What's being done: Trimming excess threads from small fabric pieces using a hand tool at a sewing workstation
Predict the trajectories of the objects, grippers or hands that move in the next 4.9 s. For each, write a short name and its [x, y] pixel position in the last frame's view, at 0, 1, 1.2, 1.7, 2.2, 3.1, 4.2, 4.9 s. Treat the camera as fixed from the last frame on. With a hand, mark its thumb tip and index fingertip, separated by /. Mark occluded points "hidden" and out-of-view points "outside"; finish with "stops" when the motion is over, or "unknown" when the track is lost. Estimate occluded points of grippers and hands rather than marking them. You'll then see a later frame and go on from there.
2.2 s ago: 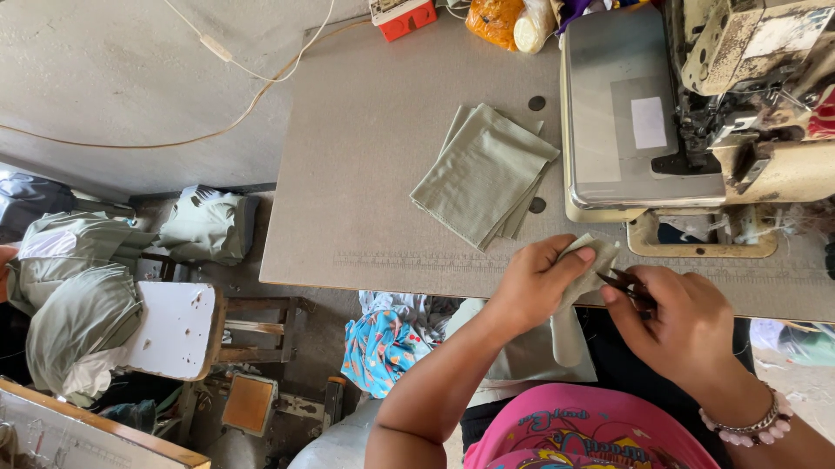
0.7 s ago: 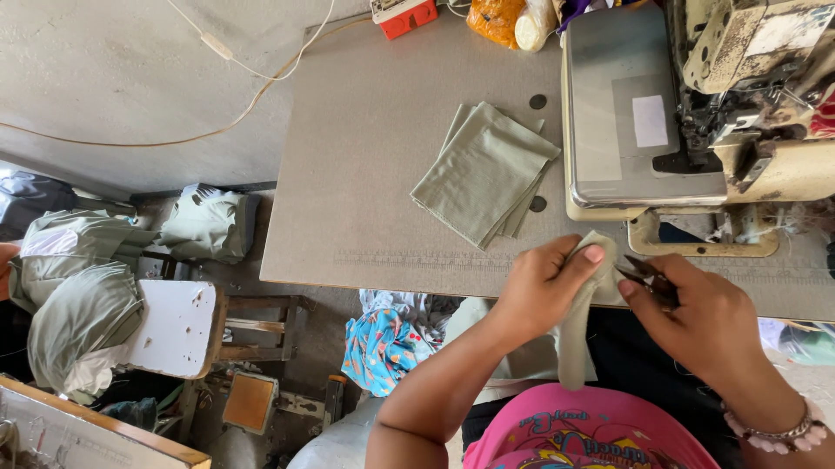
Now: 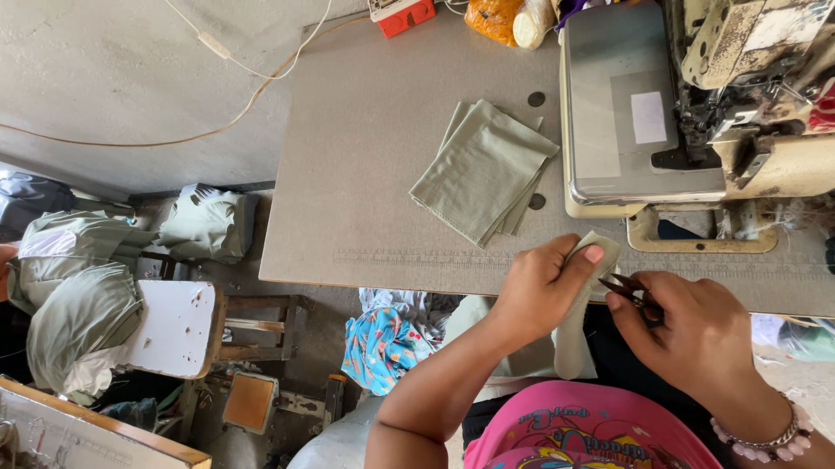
black thread snips: [634, 294] [629, 295] [629, 294] [630, 294] [648, 318] [644, 294] [646, 304] [654, 300]
pale green fabric piece: [581, 289] [584, 286] [582, 286] [582, 286] [592, 288] [585, 295] [599, 285] [595, 278]
left hand: [596, 250]/[563, 278] [594, 245]/[560, 275] [594, 246]/[559, 275] [592, 247]/[562, 276] [597, 247]/[566, 278] [598, 256]/[559, 281] [607, 263]/[568, 286] [601, 256]/[569, 281]
right hand: [618, 293]/[635, 288] [610, 294]/[631, 291] [611, 293]/[628, 286] [614, 292]/[630, 285] [621, 314]/[633, 308] [628, 295]/[643, 283] [621, 302]/[642, 295] [617, 291]/[614, 274]

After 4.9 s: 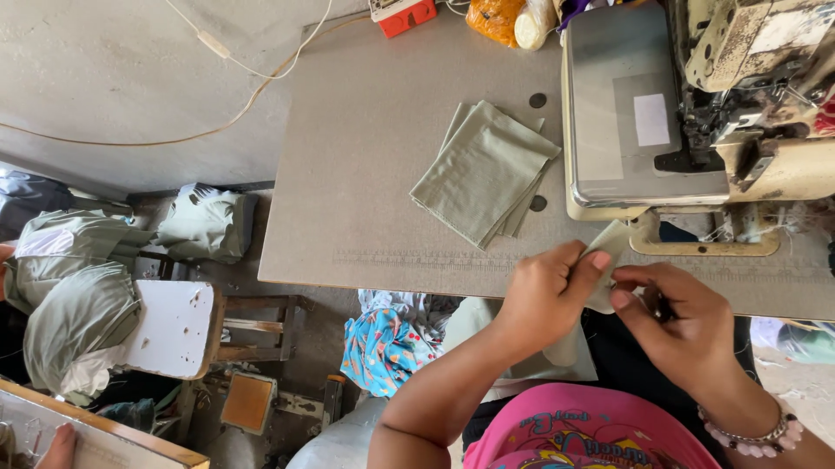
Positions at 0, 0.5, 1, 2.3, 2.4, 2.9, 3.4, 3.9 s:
black thread snips: [655, 302] [674, 320] hidden [645, 306] [645, 306] [643, 308] [642, 307] [637, 304]
pale green fabric piece: [596, 280] [597, 296] [602, 313] [591, 289] stops
left hand: [602, 258]/[570, 284] [602, 268]/[575, 293] [622, 282]/[589, 307] [597, 268]/[562, 291] [597, 268]/[560, 290] [599, 261]/[565, 285] [607, 268]/[571, 291] [601, 262]/[563, 286]
right hand: [618, 293]/[615, 276] [633, 313]/[621, 320] [663, 316]/[643, 321] [621, 308]/[634, 292] stops

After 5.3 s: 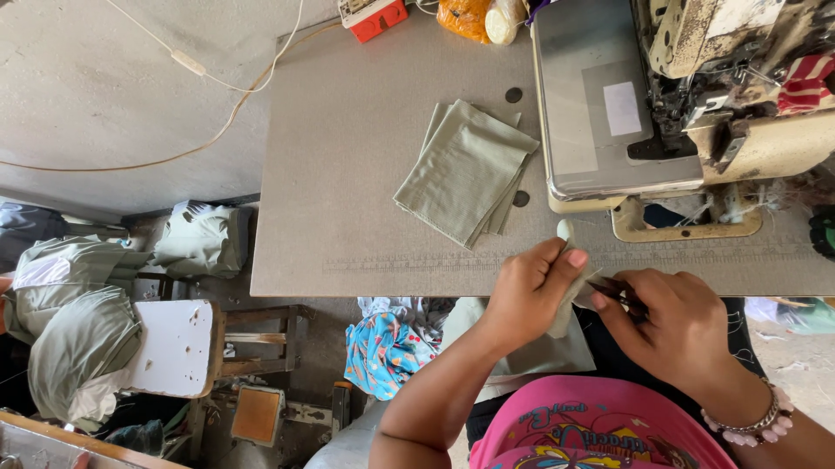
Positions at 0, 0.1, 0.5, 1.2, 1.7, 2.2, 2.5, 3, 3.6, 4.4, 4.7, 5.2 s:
black thread snips: [622, 296] [621, 295] [651, 323] [617, 296] [627, 311] [628, 299] [636, 290] [648, 273] [604, 364] [695, 252] [634, 330] [584, 321]
pale green fabric piece: [571, 287] [571, 287] [583, 287] [570, 287] [580, 286] [581, 277] [580, 277] [586, 299] [599, 283] [617, 292] [576, 292] [504, 331]
left hand: [580, 253]/[551, 282] [580, 253]/[550, 283] [582, 253]/[554, 280] [579, 252]/[548, 280] [584, 255]/[555, 282] [580, 255]/[553, 279] [579, 258]/[555, 281] [591, 265]/[564, 286] [599, 273]/[589, 304] [582, 317]/[593, 301] [570, 323]/[567, 316] [438, 330]/[441, 324]
right hand: [602, 295]/[617, 287] [601, 293]/[615, 283] [618, 323]/[639, 310] [598, 295]/[616, 290] [600, 309]/[618, 300] [606, 286]/[598, 284] [606, 293]/[593, 289] [623, 303]/[617, 308] [600, 366]/[607, 355] [640, 245]/[665, 211] [597, 337]/[604, 331] [585, 327]/[556, 303]

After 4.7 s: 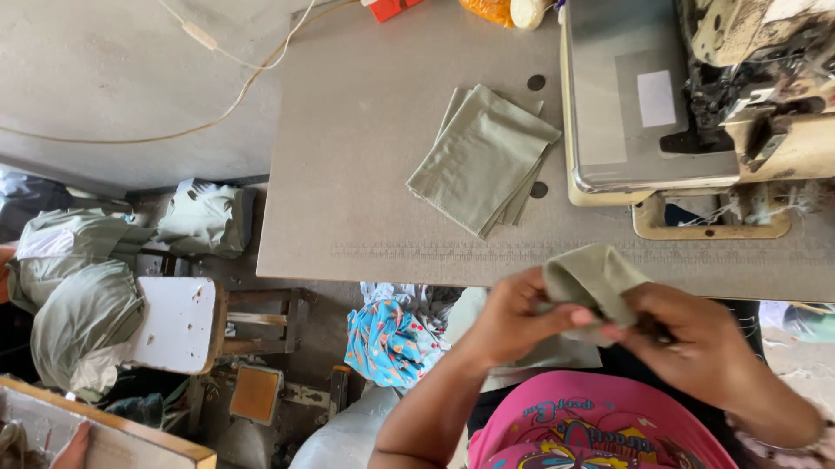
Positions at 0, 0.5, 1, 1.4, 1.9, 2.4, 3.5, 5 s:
black thread snips: [651, 328] [597, 317] [611, 363] [623, 343] [640, 308] [608, 248] [708, 241] [649, 260]
pale green fabric piece: [594, 287] [507, 329] [525, 348] stops
pale green fabric piece: [483, 159] [483, 159] [483, 159] [496, 153] [494, 165] [554, 239] [604, 265] [581, 275]
left hand: [588, 318]/[585, 310] [448, 318]/[451, 312] [499, 334]/[513, 331] [455, 131]/[445, 134] [464, 151]/[452, 168] [551, 214]/[512, 237] [566, 269]/[577, 266] [587, 234]/[579, 259]
right hand: [612, 334]/[620, 328] [597, 323]/[570, 298] [604, 376]/[595, 344] [607, 353]/[595, 323] [609, 314]/[603, 284] [592, 256]/[610, 238] [640, 263]/[659, 167] [627, 258]/[648, 252]

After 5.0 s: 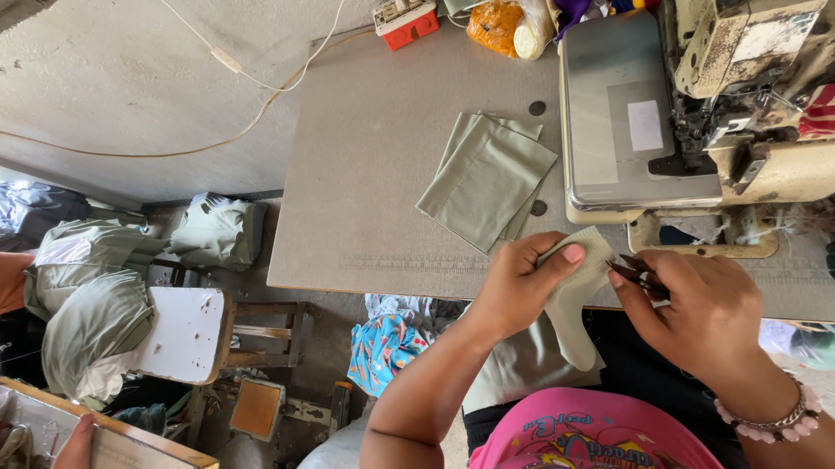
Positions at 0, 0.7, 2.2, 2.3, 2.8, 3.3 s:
black thread snips: [641, 275] [637, 279] [634, 279] [635, 279] [654, 299] [632, 282]
right hand: [620, 273]/[640, 267] [615, 273]/[634, 274] [615, 275]/[634, 273] [616, 275]/[634, 276] [619, 294]/[644, 286] [614, 276]/[634, 279]

